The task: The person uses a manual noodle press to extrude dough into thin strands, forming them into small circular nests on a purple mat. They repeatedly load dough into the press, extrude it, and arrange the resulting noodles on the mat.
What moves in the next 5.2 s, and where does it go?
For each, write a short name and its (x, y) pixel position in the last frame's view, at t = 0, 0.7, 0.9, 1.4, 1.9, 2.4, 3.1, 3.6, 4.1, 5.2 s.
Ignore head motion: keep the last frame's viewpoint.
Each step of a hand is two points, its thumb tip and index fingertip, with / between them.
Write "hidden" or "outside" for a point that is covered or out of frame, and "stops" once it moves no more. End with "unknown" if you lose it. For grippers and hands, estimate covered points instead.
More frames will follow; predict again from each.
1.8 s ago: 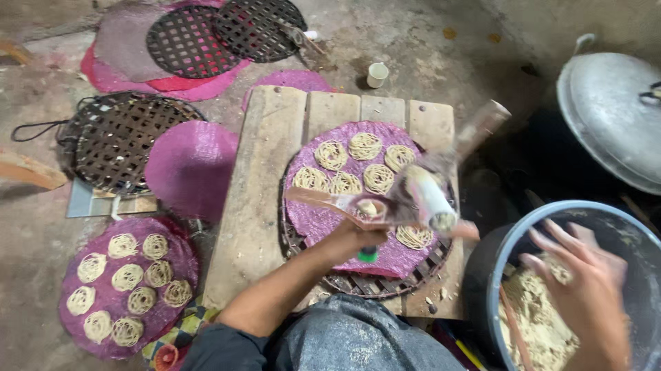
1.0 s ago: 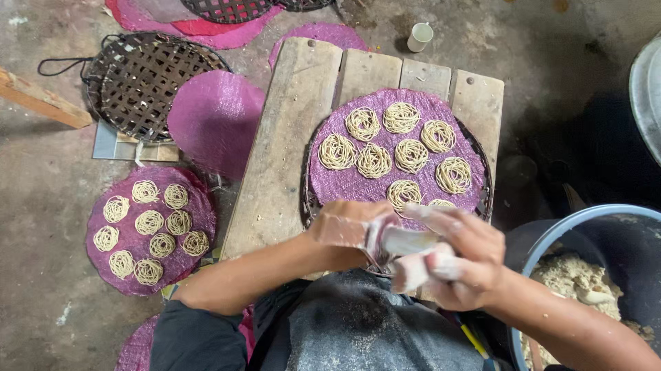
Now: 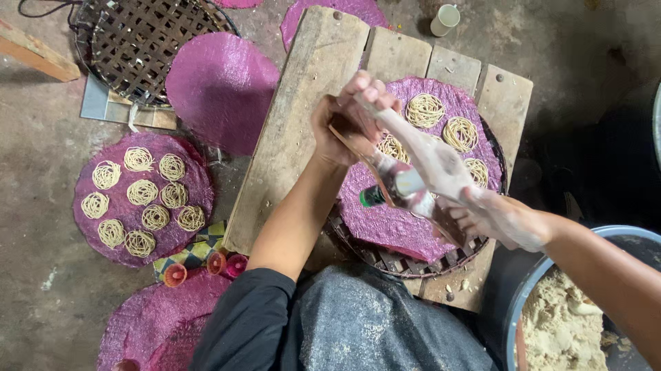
wooden noodle press barrel with green tip: (393, 183) (379, 164) (380, 177) (392, 161) (406, 154) (420, 224) (403, 212) (412, 206) (408, 204) (535, 208)
wooden press plunger with white piston: (439, 167) (417, 150) (413, 163) (429, 151) (444, 146) (456, 215) (435, 205) (448, 202) (444, 206) (575, 240)
left hand: (330, 94)/(358, 94) (318, 62)/(336, 73) (313, 86)/(332, 95) (344, 85)/(372, 110) (341, 175)/(356, 158) (364, 126)/(387, 148) (339, 120)/(362, 141) (359, 118)/(388, 137) (386, 177)/(397, 189) (213, 118)/(212, 110)
right hand: (472, 186)/(441, 203) (440, 177)/(427, 188) (441, 186)/(425, 200) (456, 176)/(441, 178) (471, 175)/(452, 170) (488, 232)/(454, 234) (457, 229)/(448, 252) (472, 223)/(453, 224) (468, 229)/(448, 223) (553, 265)/(502, 234)

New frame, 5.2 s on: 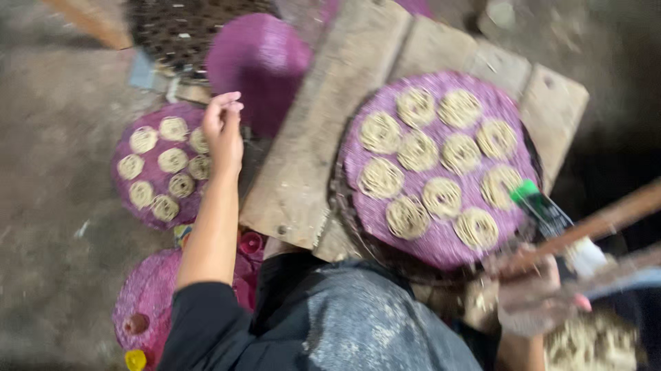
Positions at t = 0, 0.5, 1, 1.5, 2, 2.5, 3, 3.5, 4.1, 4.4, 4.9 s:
wooden noodle press barrel with green tip: (563, 235) (610, 251) (580, 281) (578, 297) (586, 277) (640, 330) (632, 315) (425, 212) (416, 166) (402, 174) (419, 152)
wooden press plunger with white piston: (604, 276) (636, 285) (612, 341) (613, 360) (616, 336) outside outside (467, 200) (447, 157) (429, 160) (452, 146)
round purple mat: (258, 70) (260, 67) (257, 84) (251, 92) (272, 24) (441, 144) (427, 175) (447, 179) stops
left hand: (238, 97)/(239, 89) (276, 139)/(284, 111) (278, 143)/(277, 139) (270, 147)/(265, 148) (278, 26)/(267, 22) (466, 229)/(473, 218) (437, 271)/(446, 256) (365, 87)/(412, 113) (350, 71)/(382, 94) (331, 74)/(364, 98) (386, 81)/(404, 112)
right hand: (574, 300)/(521, 257) (574, 253)/(554, 241) (567, 369)/(520, 286) outside/(522, 292) (572, 355)/(524, 269) outside/(562, 312) outside/(569, 309) (492, 224)/(460, 214) (467, 181)/(472, 210) (452, 183)/(445, 211) (472, 169)/(460, 173)

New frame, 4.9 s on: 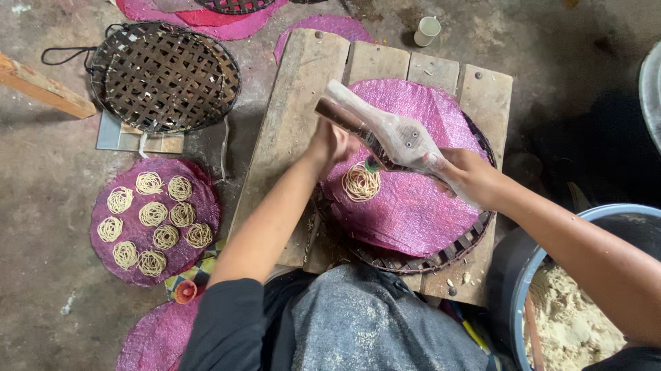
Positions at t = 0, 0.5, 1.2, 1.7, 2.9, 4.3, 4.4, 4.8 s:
wooden noodle press barrel with green tip: (380, 153) (398, 137) (366, 136) (363, 116) (372, 87) (388, 282) (385, 312) (407, 234)
wooden press plunger with white piston: (406, 140) (427, 129) (389, 116) (383, 99) (394, 81) (422, 307) (424, 331) (499, 363)
round purple mat: (405, 170) (401, 169) (402, 164) (402, 164) (401, 171) (402, 185) stops
woven bamboo tray lined with purple mat: (405, 181) (403, 181) (405, 177) (405, 177) (403, 180) (390, 195) stops
left hand: (336, 97)/(360, 121) (349, 163)/(359, 151) (275, 45)/(311, 61) (275, 47)/(304, 64) (336, 92)/(343, 83) (407, 284)/(410, 270) (407, 301)/(401, 289) (408, 241)/(418, 223)
right hand: (426, 156)/(420, 163) (445, 148)/(435, 159) (415, 127)/(414, 161) (404, 112)/(423, 134) (409, 100)/(412, 96) (454, 322)/(456, 268) (455, 351)/(462, 309) outside

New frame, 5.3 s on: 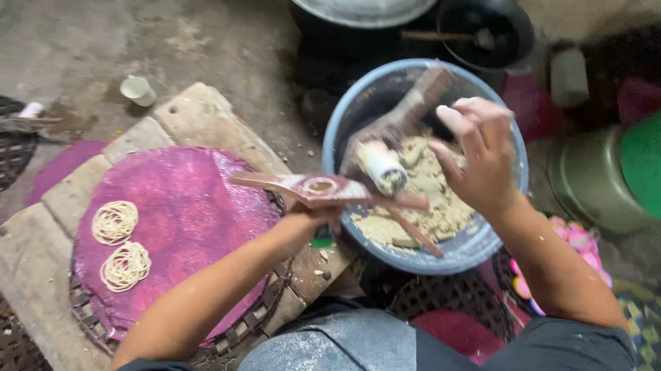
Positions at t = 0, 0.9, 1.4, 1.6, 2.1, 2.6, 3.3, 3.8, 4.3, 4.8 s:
wooden noodle press barrel with green tip: (320, 191) (364, 195) (368, 192) (356, 174) (347, 165) (354, 159) (337, 154) (342, 151) (353, 151) (362, 116)
wooden press plunger with white piston: (384, 144) (414, 144) (415, 140) (400, 122) (395, 119) (397, 125) (386, 121) (389, 113) (410, 114) (395, 69)
long wooden stick: (415, 231) (404, 232) (400, 232) (395, 225) (449, 181) (470, 170) (494, 150) (484, 155) (445, 160) (416, 179)
lump of pale dough: hidden hidden hidden hidden (383, 182) (372, 160) (346, 152) (351, 151) (367, 153) (368, 116)
left hand: (341, 214)/(346, 201) (389, 193)/(383, 169) (388, 188)/(381, 159) (383, 163)/(376, 149) (361, 164)/(358, 139) (368, 176)/(365, 147) (362, 167)/(360, 138) (366, 162)/(365, 129) (373, 160)/(372, 123) (376, 121)/(363, 82)
right hand: (436, 152)/(441, 132) (409, 216)/(410, 213) (403, 233)/(408, 231) (400, 228)/(401, 231) (446, 184)/(432, 185) (421, 169)/(422, 164) (460, 148)/(474, 148) (440, 159)/(443, 154) (394, 163)/(384, 151) (414, 186)/(407, 169)

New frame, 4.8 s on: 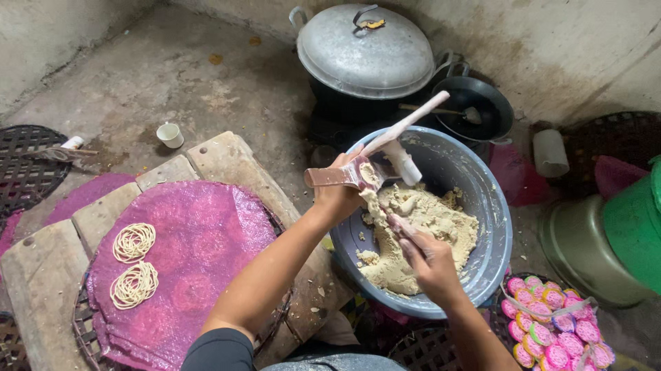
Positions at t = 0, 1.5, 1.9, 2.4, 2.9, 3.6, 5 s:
wooden noodle press barrel with green tip: (364, 174) (159, 296) (126, 276) (189, 205) (130, 258) (113, 244) (153, 198)
wooden press plunger with white piston: (393, 139) (120, 292) (174, 239) (220, 182) (141, 220) (119, 217) (173, 173)
round purple mat: (181, 273) (181, 273) (181, 273) (192, 238) (175, 243) (175, 243) (196, 245)
woven bamboo tray lined with purple mat: (181, 284) (181, 284) (181, 284) (195, 248) (173, 254) (173, 254) (184, 252)
long wooden stick: (411, 235) hidden hidden hidden (217, 277) stops
left hand: (376, 180)/(366, 147) (185, 292)/(176, 283) (136, 289)/(108, 265) (97, 295)/(86, 293) outside/(4, 224) outside (127, 331)/(95, 333)
right hand: (408, 240)/(402, 225) (134, 301)/(72, 303) (205, 271)/(192, 258) (247, 223)/(249, 224) (178, 208)/(210, 247) (164, 210)/(200, 220) (191, 184)/(198, 205)

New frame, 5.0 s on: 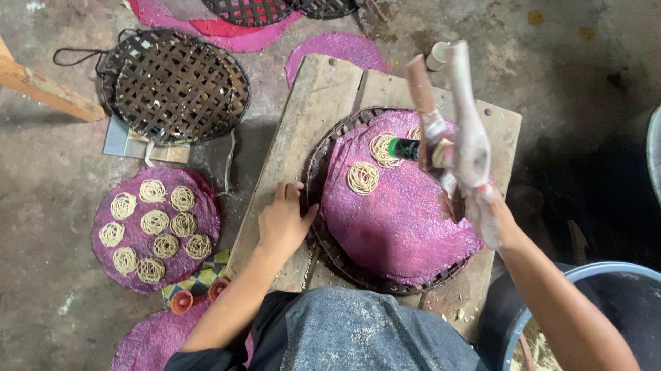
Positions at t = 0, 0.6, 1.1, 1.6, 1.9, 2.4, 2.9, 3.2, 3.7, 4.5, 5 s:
wooden noodle press barrel with green tip: (432, 151) (376, 189) (360, 176) (362, 167) (363, 159) (378, 138) (405, 193) (394, 200) (405, 199) (414, 166) (440, 200)
wooden press plunger with white piston: (471, 153) (402, 172) (381, 162) (381, 151) (384, 146) (406, 134) (427, 180) (417, 188) (426, 186) (440, 163) (464, 190)
left hand: (313, 207)/(298, 187) (291, 100)/(331, 107) (283, 107)/(308, 118) (286, 101)/(309, 111) (292, 94)/(352, 104) (340, 157)/(340, 136) (340, 112)/(362, 132) (333, 118)/(356, 140) (341, 123)/(360, 140) (391, 181)/(390, 153) (417, 112)/(422, 129)
right hand: (485, 186)/(446, 186) (427, 182)/(411, 210) (402, 173)/(410, 199) (403, 164)/(420, 191) (408, 163)/(400, 161) (421, 152)/(411, 156) (452, 190)/(448, 215) (441, 204)/(433, 213) (448, 198)/(446, 213) (461, 181)/(453, 179) (490, 205)/(477, 232)

